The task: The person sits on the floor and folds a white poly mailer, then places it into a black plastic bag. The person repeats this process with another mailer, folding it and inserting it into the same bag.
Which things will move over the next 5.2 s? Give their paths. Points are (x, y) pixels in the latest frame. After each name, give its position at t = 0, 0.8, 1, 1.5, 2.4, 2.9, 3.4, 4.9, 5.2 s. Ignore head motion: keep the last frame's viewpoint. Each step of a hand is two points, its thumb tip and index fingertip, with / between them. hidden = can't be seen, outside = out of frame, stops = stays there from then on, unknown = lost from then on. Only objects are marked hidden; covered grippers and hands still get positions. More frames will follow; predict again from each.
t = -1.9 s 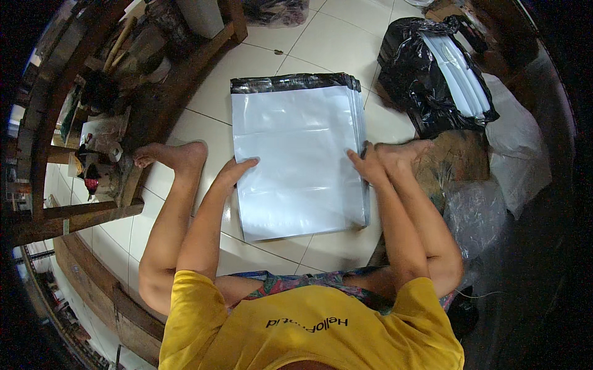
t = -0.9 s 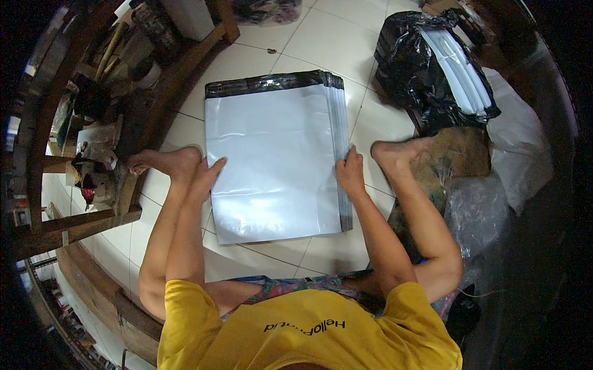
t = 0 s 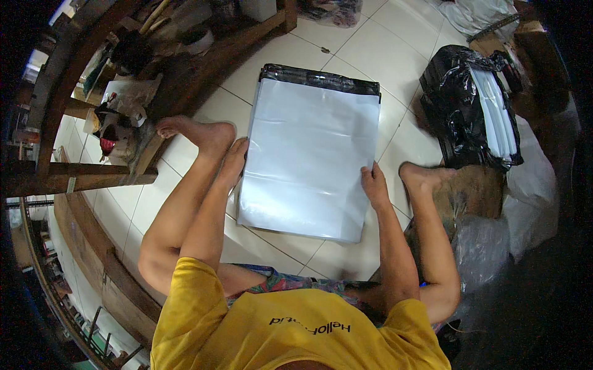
stack of white poly mailers with black flaps: (309, 154) (307, 154) (302, 155) (325, 167) (321, 165) stops
left hand: (248, 144)/(247, 140) (253, 151)/(247, 146) (255, 153)/(247, 148) (279, 173)/(262, 167) (280, 171)/(261, 163) (278, 163)/(261, 160) (289, 218)/(271, 206) (322, 127)/(322, 95) (315, 254)/(326, 224)
right hand: (363, 167)/(366, 158) (356, 169)/(361, 165) (353, 168)/(357, 159) (381, 161)/(386, 157) (380, 153)/(380, 145) (378, 151)/(383, 147) (381, 195)/(388, 194) (353, 245)/(366, 239) (335, 223)/(351, 202)

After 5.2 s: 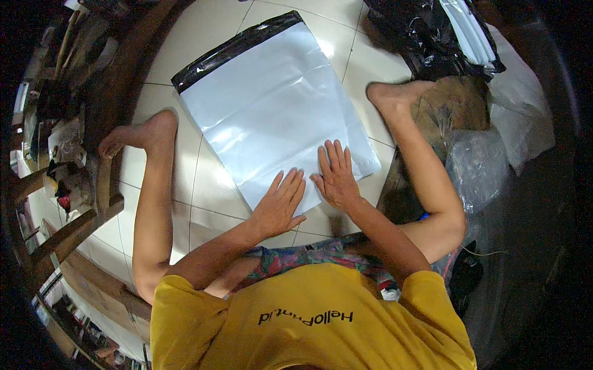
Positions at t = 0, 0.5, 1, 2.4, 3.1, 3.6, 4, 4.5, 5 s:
left hand: (302, 216)/(303, 180) (296, 221)/(297, 189) (297, 220)/(297, 185) (325, 66)/(329, 43) (265, 89)/(270, 59) (281, 169)/(291, 136) (239, 110)/(242, 80) (241, 62)/(235, 47) (243, 60)/(238, 55)
right hand: (313, 176)/(322, 148) (279, 195)/(282, 161) (329, 165)/(348, 135) (293, 192)/(306, 157) (286, 199)/(295, 166) (286, 194)/(295, 160) (292, 192)/(300, 157) (326, 190)/(327, 195) (321, 189)/(323, 184)

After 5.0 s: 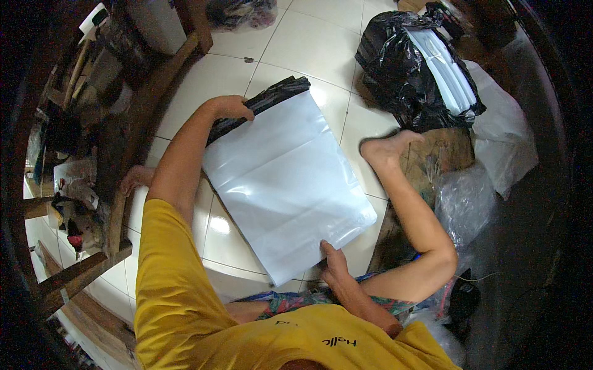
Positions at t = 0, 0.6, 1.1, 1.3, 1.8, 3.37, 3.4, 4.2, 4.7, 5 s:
stack of white poly mailers with black flaps: (286, 178) (276, 187) (266, 201) (267, 201) (272, 199) (260, 213) (259, 216) (232, 228) (241, 174) (250, 177)
left hand: (251, 122)/(246, 116) (215, 157)/(211, 151) (192, 205)/(194, 201) (207, 203)/(198, 203) (208, 208)/(189, 198) (221, 222)/(226, 223) (224, 222)/(229, 223) (226, 227)/(225, 220) (256, 229)/(211, 206) (259, 223)/(214, 199)
right hand: (323, 241)/(324, 236) (335, 207)/(338, 199) (348, 182)/(349, 175) (351, 182)/(351, 174) (341, 186)/(341, 179) (303, 203)/(307, 179) (299, 205)/(303, 181) (242, 227)/(252, 203) (274, 209)/(264, 179) (291, 217)/(279, 167)

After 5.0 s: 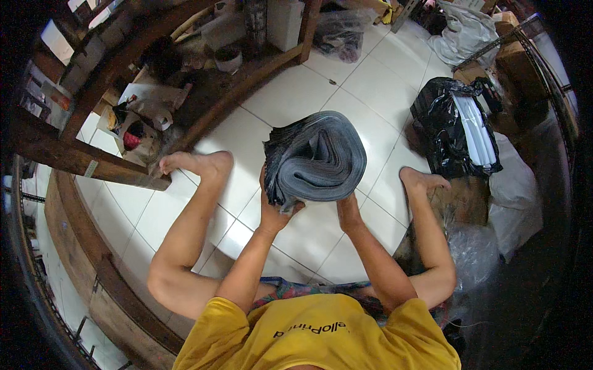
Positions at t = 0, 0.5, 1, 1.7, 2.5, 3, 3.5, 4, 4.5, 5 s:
stack of white poly mailers with black flaps: (315, 160) (313, 151) (304, 165) (328, 159) (336, 175) (322, 168) (337, 170) (340, 166) (341, 174) (340, 176)
left hand: (300, 207)/(270, 174) (293, 215)/(274, 175) (306, 215)/(277, 172) (302, 214)/(278, 165) (312, 212)/(279, 161) (308, 210)/(277, 163) (311, 209)/(278, 159) (312, 198)/(291, 156) (311, 198)/(287, 157) (316, 200)/(292, 160)
right hand: (346, 187)/(341, 159) (246, 203)/(242, 121) (270, 191)/(273, 102) (256, 184)/(250, 101) (292, 120)/(302, 55) (296, 202)/(296, 108) (280, 102)/(293, 39) (291, 90)/(295, 30) (314, 106)/(321, 54) (302, 187)/(296, 86)

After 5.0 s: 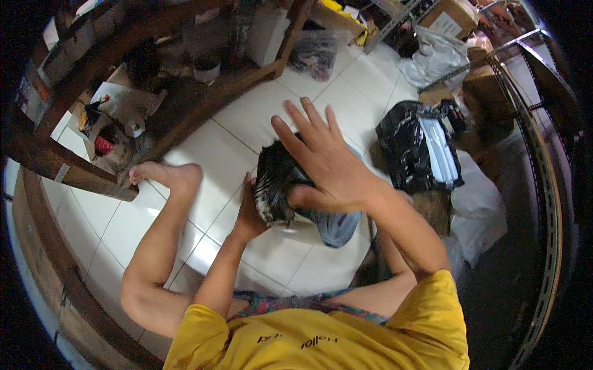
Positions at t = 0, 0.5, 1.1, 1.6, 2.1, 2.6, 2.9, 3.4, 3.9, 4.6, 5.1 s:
stack of white poly mailers with black flaps: (308, 192) (313, 180) (314, 192) (312, 184) (319, 186) (315, 188) (311, 183) (314, 186) (314, 185) (315, 187) (319, 168)
left hand: (284, 216)/(261, 177) (284, 212)/(263, 170) (280, 217)/(253, 175) (285, 216)/(254, 173) (288, 215)/(257, 173) (284, 207)/(263, 175) (284, 203)/(258, 174) (288, 207)/(273, 177) (279, 214)/(259, 174) (272, 204)/(267, 177) (272, 183)/(267, 177)
right hand: (286, 206)/(284, 107) (276, 253)/(262, 144) (290, 126)/(299, 64) (266, 106)/(275, 56) (341, 143)/(340, 119) (337, 156)/(324, 141) (324, 176)/(325, 146) (332, 200)/(325, 167) (325, 182)/(341, 115) (365, 222)/(379, 192) (323, 205)/(329, 204)

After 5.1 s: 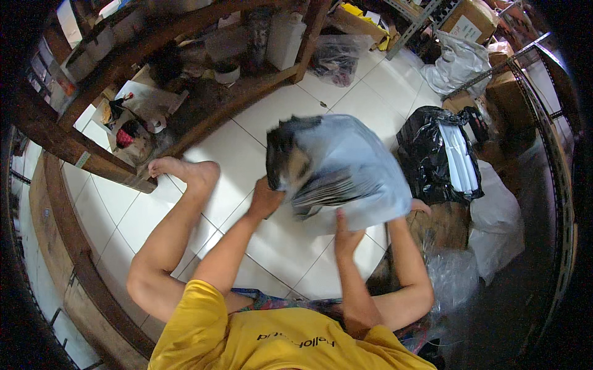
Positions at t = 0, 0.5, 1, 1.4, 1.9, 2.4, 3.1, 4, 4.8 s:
stack of white poly mailers with black flaps: (335, 173) (284, 205) (290, 206) (295, 207) (289, 206) (288, 205) (291, 205) (306, 213) (306, 212)
left hand: (288, 184)/(284, 179) (253, 199)/(249, 199) (251, 203)/(249, 200) (248, 203)/(247, 198) (247, 203)/(245, 199) (249, 202)/(249, 197) (250, 201)/(249, 195) (247, 197)/(242, 196) (255, 196)/(246, 192)
right hand: (338, 210)/(344, 210) (316, 208)/(340, 195) (311, 218)/(318, 204) (332, 218)/(358, 204) (302, 218)/(326, 195) (291, 216)/(297, 200) (329, 217)/(332, 208) (354, 222)/(372, 213) (366, 219)/(372, 223)

